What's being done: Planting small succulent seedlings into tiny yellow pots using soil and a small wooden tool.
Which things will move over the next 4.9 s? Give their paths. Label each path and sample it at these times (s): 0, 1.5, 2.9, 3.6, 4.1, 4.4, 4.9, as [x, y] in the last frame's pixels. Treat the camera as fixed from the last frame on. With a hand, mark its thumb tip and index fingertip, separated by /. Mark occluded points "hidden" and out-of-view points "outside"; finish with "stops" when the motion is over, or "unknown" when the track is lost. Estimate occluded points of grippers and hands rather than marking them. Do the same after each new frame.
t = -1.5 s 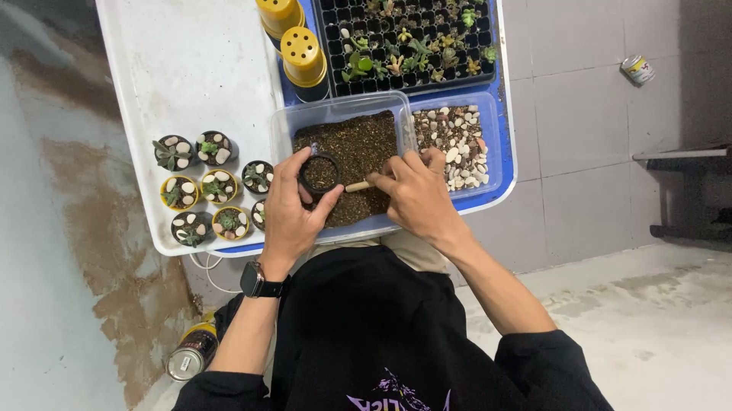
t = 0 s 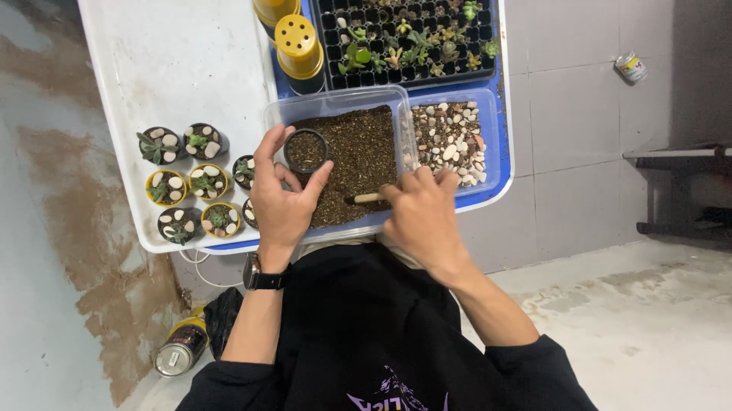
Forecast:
small black plastic pot: [305, 152] [329, 168] [332, 173] [335, 174] [333, 180] [339, 176] [338, 189]
mini trowel with wooden handle: [366, 199] [405, 165] [408, 154] [411, 157] [399, 184] [408, 166] [396, 164]
left hand: [325, 164]/[275, 126] [351, 184]/[313, 126] [332, 192]/[333, 136] [351, 189]/[329, 136] [363, 186]/[329, 158] [347, 192]/[340, 144] [333, 209]/[353, 158]
right hand: [407, 209]/[383, 200] [444, 165]/[431, 166] [442, 182]/[431, 166] [446, 185]/[438, 168] [433, 198]/[426, 186] [443, 188]/[437, 174] [431, 179]/[419, 167]

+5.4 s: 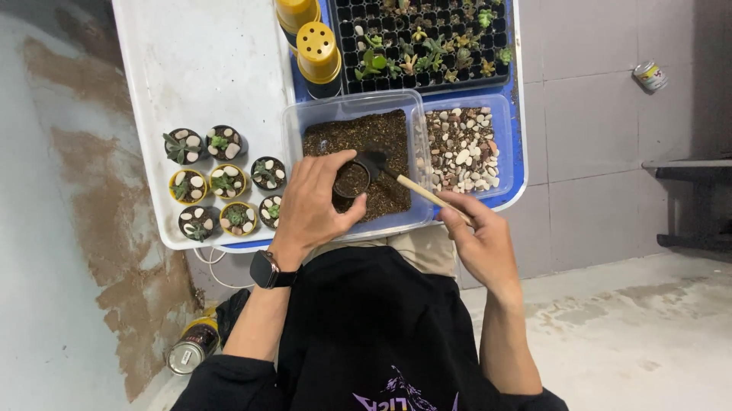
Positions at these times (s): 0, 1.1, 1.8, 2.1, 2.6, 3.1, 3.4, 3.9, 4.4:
mini trowel with wooden handle: [411, 185] [391, 224] [418, 182] [413, 170] [414, 183] [421, 189] [426, 178] [408, 168] [413, 168]
left hand: [362, 195]/[356, 151] [362, 174]/[332, 154] [340, 193]/[368, 162] [334, 204]/[375, 158] [348, 203]/[362, 143] [373, 170]/[346, 146] [364, 174]/[337, 144] [367, 183]/[342, 156] [367, 183]/[355, 153]
right hand: [445, 209]/[439, 193] [427, 236]/[417, 222] [456, 211]/[443, 192] [454, 191]/[442, 175] [456, 205]/[445, 186] [456, 221]/[449, 201] [456, 206]/[454, 189] [435, 181]/[440, 159] [511, 54]/[516, 47]

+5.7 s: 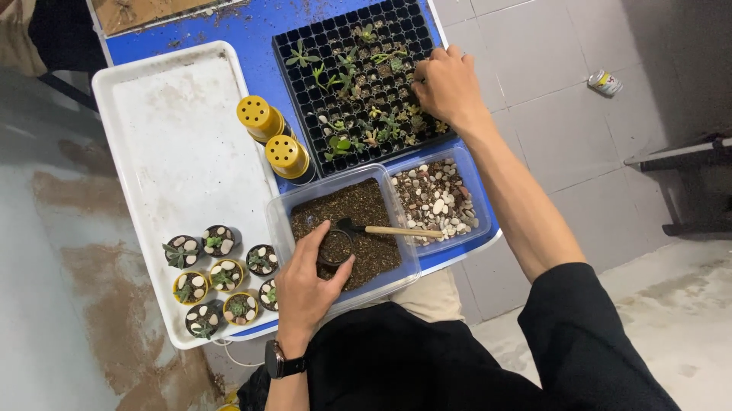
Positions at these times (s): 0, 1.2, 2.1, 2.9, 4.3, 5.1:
small succulent seedling: [347, 75] [347, 75] [347, 75] [338, 83] [351, 204] [330, 250]
right hand: [415, 84]/[418, 81] [372, 85]/[367, 85] [358, 94]/[358, 96] [332, 105]/[343, 86] [349, 208]/[347, 196] [337, 259]/[330, 247]

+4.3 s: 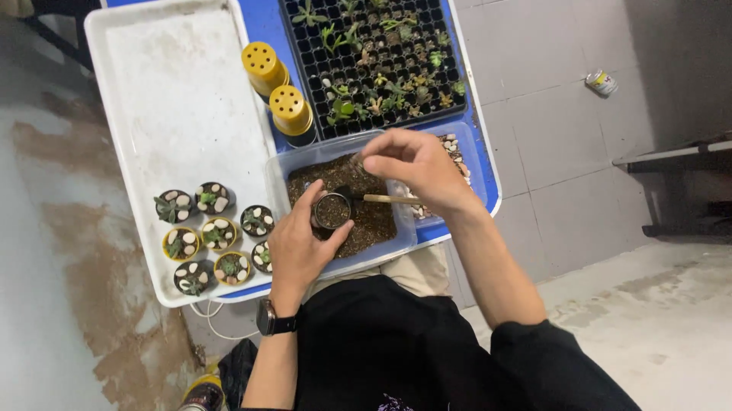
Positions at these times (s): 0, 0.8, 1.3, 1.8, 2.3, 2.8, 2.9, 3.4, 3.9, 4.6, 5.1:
small succulent seedling: [359, 163] [331, 211] stops
left hand: [350, 224]/[319, 181] [349, 232]/[324, 183] [350, 231]/[325, 185] [349, 232]/[325, 187] stops
right hand: [361, 161]/[358, 152] [341, 218]/[335, 205] [336, 218]/[334, 210] [336, 223]/[332, 209] [340, 230]/[330, 211] [345, 221]/[338, 215] [345, 220]/[336, 214] [346, 219]/[334, 213] [349, 220]/[338, 219] [349, 224]/[337, 225] [352, 224]/[338, 217]

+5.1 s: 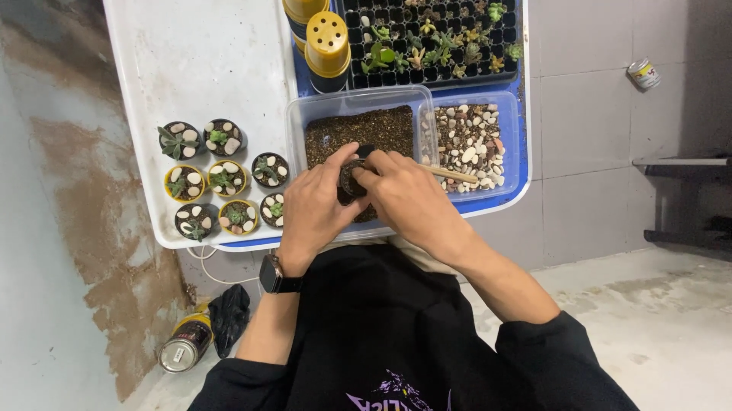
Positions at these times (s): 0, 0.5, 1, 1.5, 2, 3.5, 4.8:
right hand: [374, 188]/[360, 178] [368, 187]/[356, 179] [374, 180]/[361, 164] [366, 187]/[355, 177] [367, 189]/[360, 179] [374, 186]/[365, 184] [371, 188]/[371, 192]

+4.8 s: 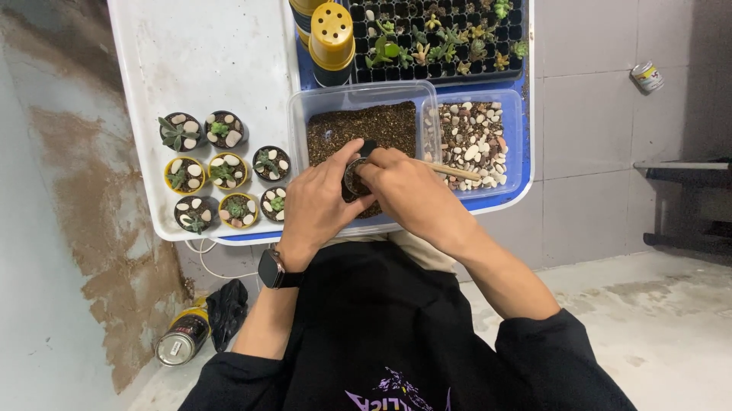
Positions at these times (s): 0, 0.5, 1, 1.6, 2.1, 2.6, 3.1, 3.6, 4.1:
small black plastic pot: [355, 179] [354, 181] [357, 175] [368, 179] [387, 178] stops
small succulent seedling: [353, 174] [353, 173] [360, 175] [368, 184] [386, 186] [386, 184] [388, 176] [391, 179] [385, 175]
left hand: [374, 197]/[359, 139] [369, 199]/[361, 140] [371, 193]/[355, 151] [380, 204]/[357, 173] [390, 200]/[368, 171] [387, 189]/[375, 174] [386, 183]/[385, 170] [389, 197]/[389, 177] [381, 182]/[378, 160]
right hand: [373, 185]/[373, 189] [374, 187]/[370, 188] [380, 177]/[371, 156] [375, 205]/[374, 150] [385, 193]/[388, 150] [380, 192]/[387, 152] [374, 199]/[383, 158] [382, 200]/[386, 157] [387, 201]/[387, 158]

